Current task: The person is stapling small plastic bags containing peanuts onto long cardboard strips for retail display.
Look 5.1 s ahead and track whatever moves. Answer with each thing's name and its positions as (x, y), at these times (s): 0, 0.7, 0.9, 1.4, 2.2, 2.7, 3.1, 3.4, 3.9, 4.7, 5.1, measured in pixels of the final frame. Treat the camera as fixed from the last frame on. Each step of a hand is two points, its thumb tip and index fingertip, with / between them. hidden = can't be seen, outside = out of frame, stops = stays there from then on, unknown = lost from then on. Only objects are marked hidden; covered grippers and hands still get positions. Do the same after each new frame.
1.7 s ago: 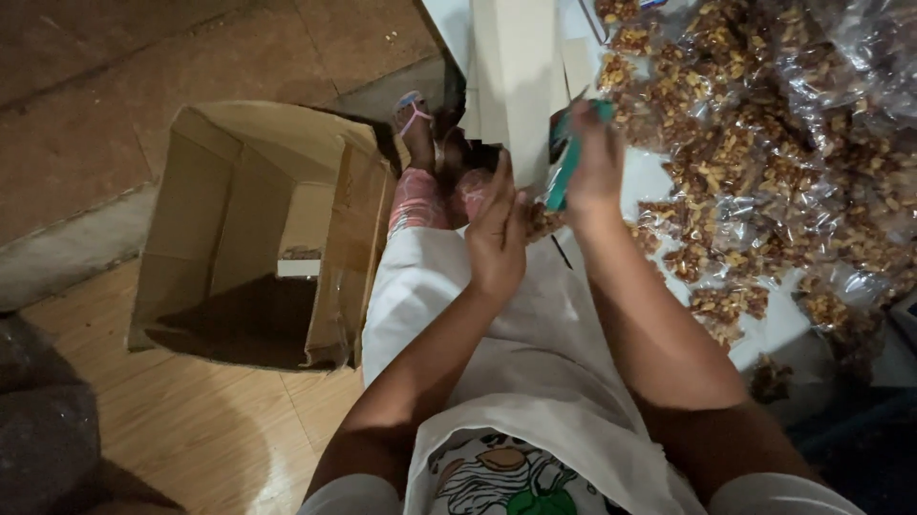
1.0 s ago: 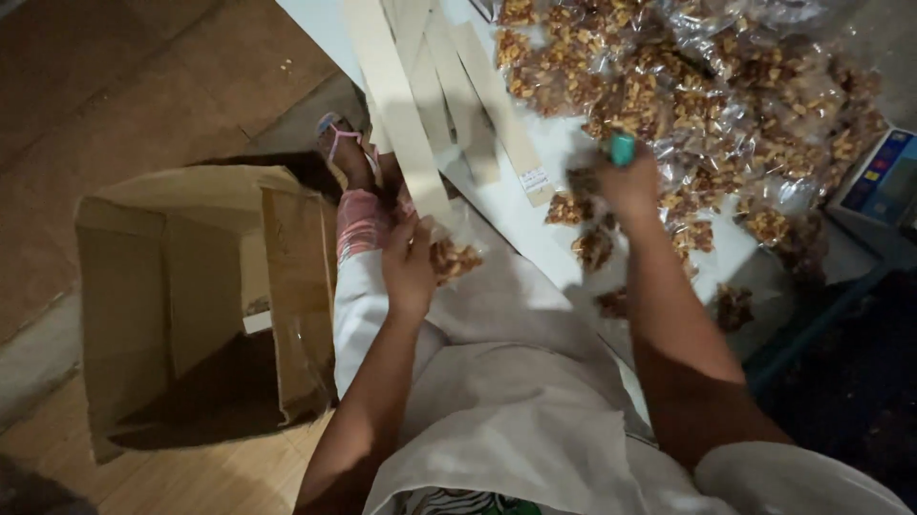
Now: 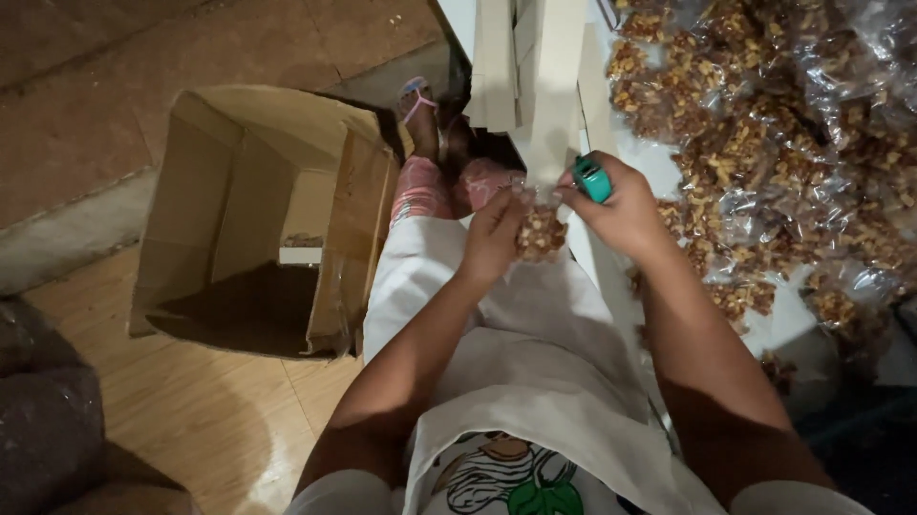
green stapler: (592, 179) (608, 161) (650, 170) (759, 193) (608, 173) (608, 154) (613, 178) (699, 222) (659, 231) (628, 207) (638, 190)
long cardboard strip with label: (556, 93) (650, 117) (593, 96) (550, 101) (588, 87) (617, 87) (611, 102) (552, 115) (538, 135) (589, 127) (599, 121)
small bag of peanuts: (540, 230) (553, 240) (558, 243) (532, 253) hidden hidden hidden hidden hidden hidden hidden
small bag of peanuts: hidden hidden hidden (708, 253) (559, 224) (567, 212) (574, 238) (549, 253) (542, 255) hidden hidden
small bag of peanuts: hidden hidden hidden hidden hidden hidden hidden (652, 268) (652, 268) (568, 238) (569, 233)
left hand: (520, 200)/(530, 192) (567, 204)/(576, 174) (546, 218)/(548, 215) (534, 215)/(519, 222) (545, 196)/(553, 189) (554, 190)/(563, 170) (560, 212)/(558, 198) (541, 217)/(532, 224) (538, 211)/(516, 211) (531, 200)/(552, 205) (553, 201)/(557, 190)
right hand: (556, 192)/(565, 178) (656, 119)/(612, 141) (630, 147)/(640, 153) (736, 209)/(748, 206) (569, 189)/(584, 176) (637, 102)/(611, 105) (628, 132)/(620, 141) (667, 249)/(697, 234) (648, 248)/(667, 233) (599, 200)/(603, 193) (621, 181)/(621, 176)

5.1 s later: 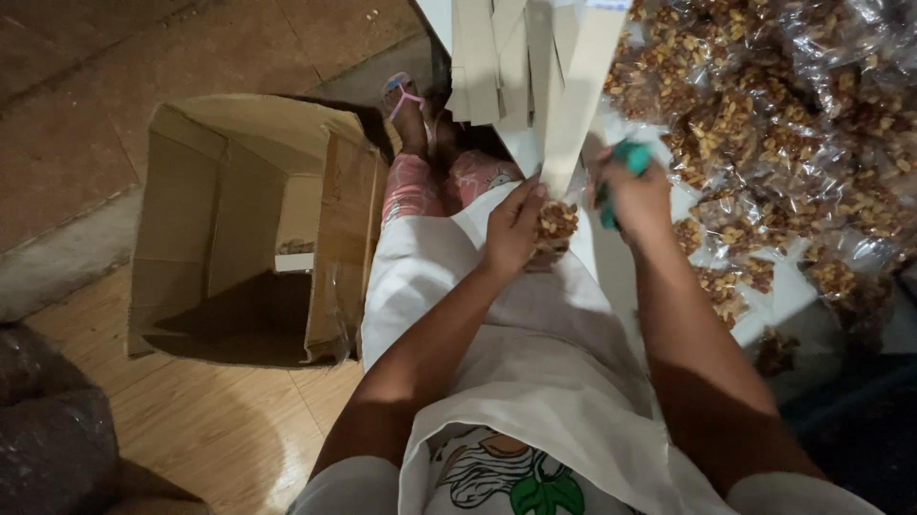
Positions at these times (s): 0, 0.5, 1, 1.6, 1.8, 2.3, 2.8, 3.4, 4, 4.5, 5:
green stapler: (623, 172) (595, 156) (646, 214) (599, 198) (603, 181) (604, 172) (600, 133) (689, 107) (590, 167) (585, 160) (764, 196)
long cardboard strip with label: (579, 103) (614, 94) (559, 136) (572, 125) (563, 132) (584, 136) (544, 153) (527, 153) (554, 143) (581, 149) (532, 168)
small bag of peanuts: (556, 220) (567, 218) (550, 246) hidden hidden hidden hidden hidden hidden hidden hidden
small bag of peanuts: hidden hidden hidden (556, 238) (554, 235) (564, 233) (558, 228) (539, 222) hidden hidden hidden
small bag of peanuts: hidden hidden hidden hidden hidden hidden hidden (644, 113) (551, 214) (562, 222) (543, 221)
left hand: (538, 189)/(542, 177) (557, 200)/(557, 166) (543, 205)/(538, 211) (545, 201)/(544, 196) (521, 186)/(537, 188) (544, 203)/(546, 177) (531, 204)/(539, 213) (537, 190)/(512, 192) (529, 187)/(534, 177) (550, 205)/(549, 173) (524, 185)/(522, 197)
right hand: (606, 164)/(605, 158) (620, 95)/(605, 106) (652, 233)/(659, 209) (581, 242)/(579, 218) (580, 200)/(581, 184) (621, 130)/(606, 140) (583, 117)/(592, 123) (653, 129)/(670, 101) (560, 187)/(576, 186) (612, 108)/(596, 113) (727, 210)/(747, 201)

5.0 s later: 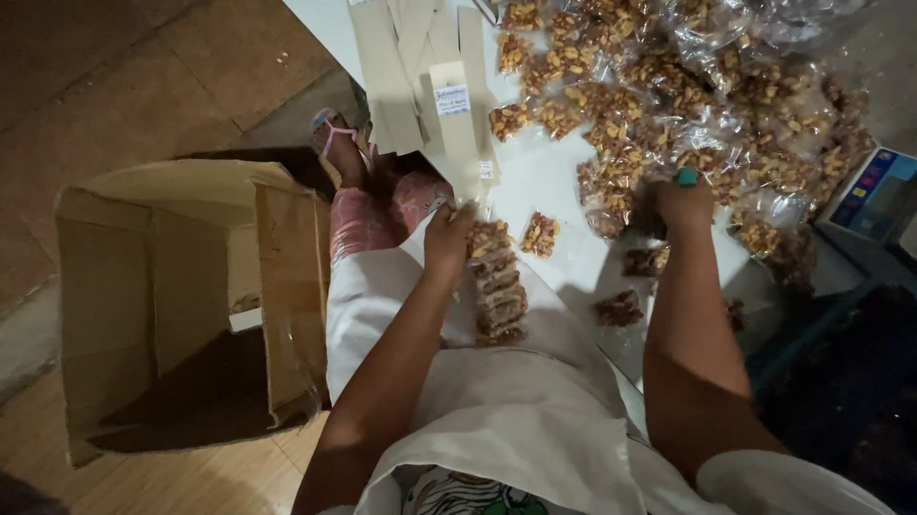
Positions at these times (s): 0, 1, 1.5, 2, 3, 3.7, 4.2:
green stapler: (686, 177) (552, 153) (507, 167) (598, 211) (568, 133) (523, 151) (641, 167)
long cardboard strip with label: (467, 189) (493, 179) (498, 177) (481, 186) (498, 181) (509, 186) (484, 189)
small bag of peanuts: (645, 212) (508, 222) (502, 225) (492, 215) hidden hidden hidden
left hand: (463, 207)/(464, 218) (478, 206)/(474, 187) (480, 213)/(477, 183) (462, 175)/(463, 184) (482, 187)/(482, 161) (488, 202)/(489, 169) (476, 170)/(466, 174)
right hand: (657, 195)/(673, 184) (520, 156)/(532, 147) (521, 110)/(511, 119) (581, 234)/(614, 200) (554, 97)/(553, 100) (562, 98)/(523, 125) (617, 192)/(633, 180)

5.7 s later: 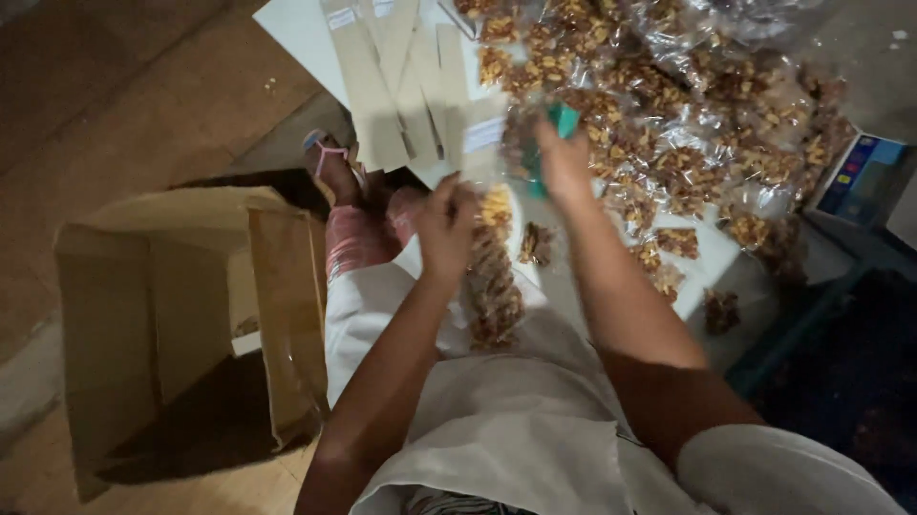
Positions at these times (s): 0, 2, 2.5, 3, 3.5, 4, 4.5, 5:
green stapler: (549, 143) hidden hidden hidden (573, 159) (529, 178) (557, 97) (528, 139)
long cardboard strip with label: (490, 207) (638, 252) (428, 225) (251, 385) stops
long cardboard strip with label: hidden hidden hidden hidden (411, 120) (413, 128) (425, 216) (292, 199)
left hand: (475, 198)/(467, 177) (600, 230)/(598, 229) (436, 221)/(433, 202) (403, 180)/(380, 170) (387, 164)/(370, 152) (419, 189)/(418, 152) (416, 278)/(409, 256) (358, 294)/(361, 281)

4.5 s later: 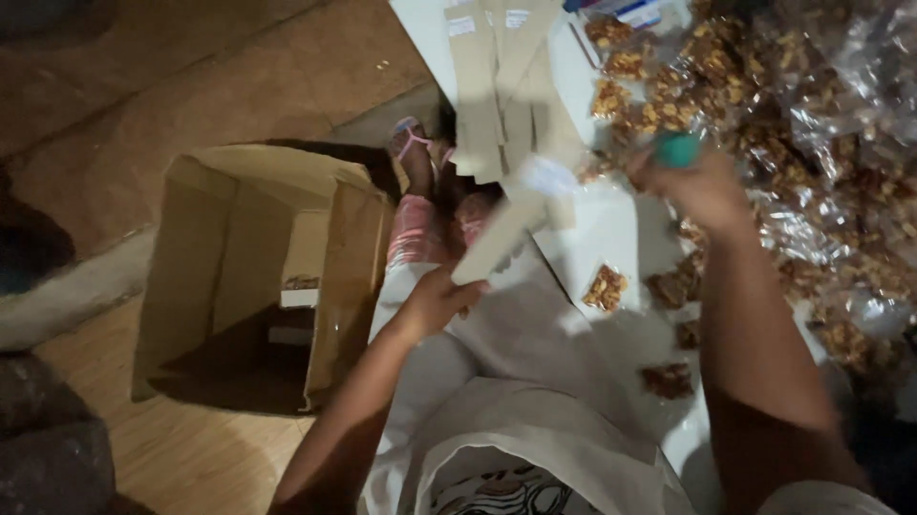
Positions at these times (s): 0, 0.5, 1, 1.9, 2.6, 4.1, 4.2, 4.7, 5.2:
green stapler: (675, 149) (626, 180) (542, 252) (561, 212) (542, 196) (572, 203) (577, 201) (577, 189) (557, 174)
long cardboard strip with label: (504, 229) (393, 183) (471, 143) (484, 150) (507, 126) (521, 117) (528, 119) (519, 111) (553, 104)
small bag of peanuts: (602, 164) (597, 166) (503, 284) (533, 264) (527, 231) (529, 249) (532, 248) (536, 237) (540, 233)
left hand: (481, 286)/(478, 263) (427, 288)/(434, 276) (470, 249)/(473, 244) (503, 238)/(505, 218) (504, 234)/(504, 217) (508, 232)/(512, 209) (506, 229)/(514, 207) (507, 229)/(504, 203) (514, 231)/(506, 187)
right hand: (644, 173)/(648, 174) (614, 194)/(625, 167) (517, 279)/(527, 272) (520, 243)/(533, 226) (545, 139)/(536, 145) (537, 221)/(541, 208) (542, 219)/(546, 208) (543, 204)/(552, 193) (577, 115)/(553, 126)

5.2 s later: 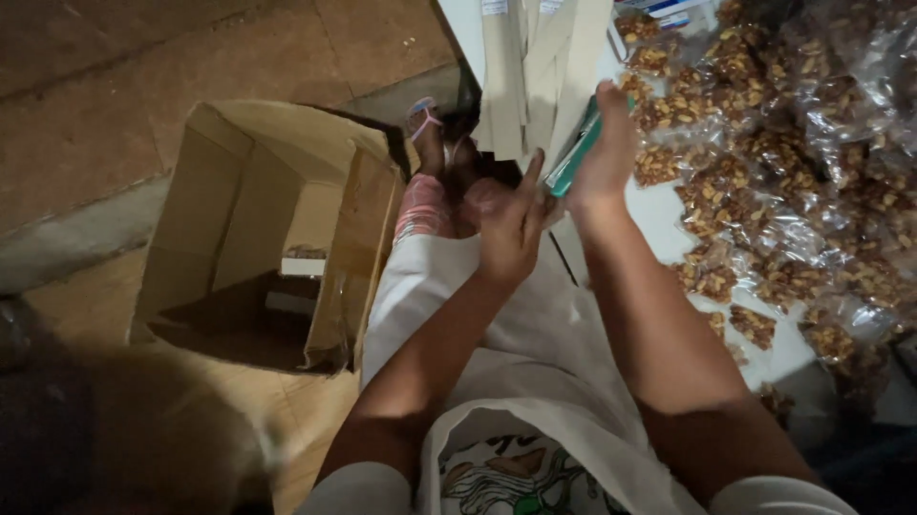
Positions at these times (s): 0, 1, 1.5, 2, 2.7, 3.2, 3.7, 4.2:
green stapler: (579, 147) (664, 204) (652, 193) (619, 202) (615, 167) (562, 174) (665, 203) (664, 195)
long cardboard strip with label: (582, 79) (492, 108) (496, 103) (524, 100) (555, 93) (656, 105) (546, 131) (553, 124)
small bag of peanuts: (552, 212) (522, 260) (511, 258) (515, 245) hidden hidden hidden hidden
small bag of peanuts: hidden hidden (636, 195) (565, 244) (538, 234) (540, 257) (542, 276) (544, 263)
left hand: (532, 199)/(528, 156) (516, 219)/(505, 227) (504, 218)/(507, 221) (518, 203)/(516, 197) (521, 200)/(528, 186) (530, 209)/(538, 170) (543, 230)/(530, 231) (533, 220)/(536, 211)
right hand: (606, 88)/(580, 100) (637, 223)/(656, 197) (639, 206)/(648, 181) (593, 226)/(595, 207) (578, 164)/(585, 160) (606, 130)/(574, 138) (631, 219)/(653, 204) (637, 225)/(652, 211)

